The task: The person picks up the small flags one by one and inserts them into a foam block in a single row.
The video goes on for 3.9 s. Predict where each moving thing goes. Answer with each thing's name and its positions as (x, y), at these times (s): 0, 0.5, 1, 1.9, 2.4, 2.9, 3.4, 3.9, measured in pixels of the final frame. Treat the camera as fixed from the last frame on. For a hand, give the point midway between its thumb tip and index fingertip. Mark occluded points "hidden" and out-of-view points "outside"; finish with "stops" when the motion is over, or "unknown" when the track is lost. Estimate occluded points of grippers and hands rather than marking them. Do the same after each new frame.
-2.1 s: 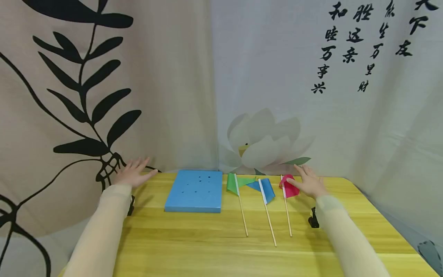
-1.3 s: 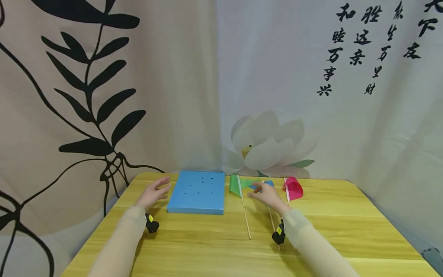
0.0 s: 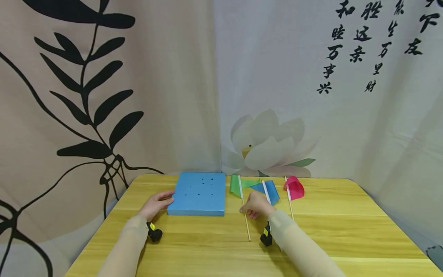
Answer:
green flag on a stick: (243, 200) (242, 199) (242, 183) (218, 158) (209, 155) (202, 155) (197, 156) (194, 160)
right hand: (239, 212) (242, 209) (239, 192) (210, 172) (197, 168) (191, 169) (187, 172) (187, 174)

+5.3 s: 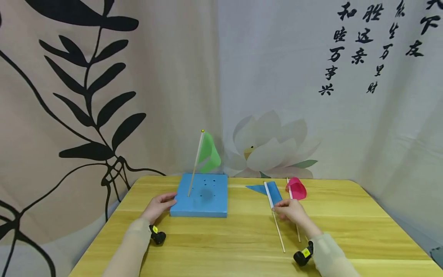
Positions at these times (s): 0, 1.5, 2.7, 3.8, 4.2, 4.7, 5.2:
blue flag on a stick: (273, 209) (273, 209) (271, 211) (276, 179) (273, 164) (270, 155) (261, 153)
right hand: (269, 208) (271, 219) (270, 219) (270, 191) (265, 176) (259, 168) (249, 165)

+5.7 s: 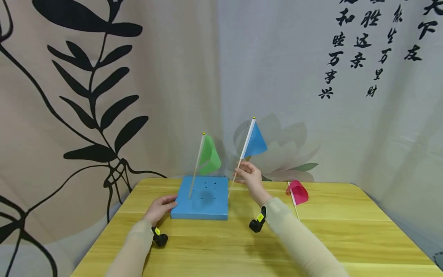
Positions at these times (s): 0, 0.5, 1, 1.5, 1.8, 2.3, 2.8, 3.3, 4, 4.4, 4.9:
blue flag on a stick: (242, 155) (229, 155) (219, 157) (213, 159) (212, 159) (210, 162) stops
right hand: (233, 167) (219, 167) (210, 168) (203, 170) (202, 170) (200, 173) (200, 178) (205, 178) (264, 182) (287, 199) (297, 208)

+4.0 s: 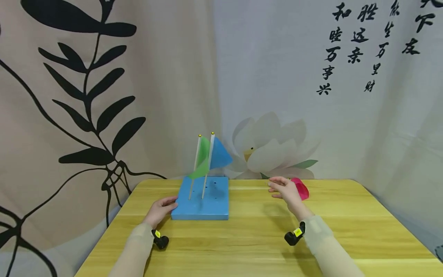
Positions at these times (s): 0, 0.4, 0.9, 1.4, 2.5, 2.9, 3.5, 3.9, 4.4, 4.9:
pink flag on a stick: (300, 192) (300, 192) (300, 192) (300, 192) (292, 203) (297, 203) (295, 204) (294, 196) (292, 181) (272, 164)
right hand: (264, 181) (287, 197) (298, 206) (293, 212) (298, 216) (297, 212) (290, 208) (288, 202) (282, 190) (261, 176)

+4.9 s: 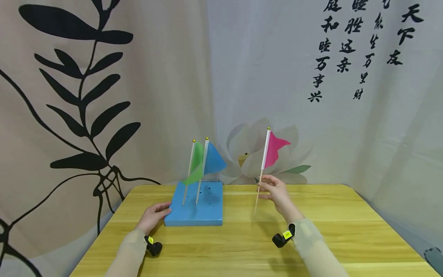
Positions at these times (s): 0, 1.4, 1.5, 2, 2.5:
pink flag on a stick: (263, 167) (228, 161) (226, 162) (222, 163) (220, 165)
right hand: (255, 181) (219, 174) (217, 174) (213, 176) (212, 178)

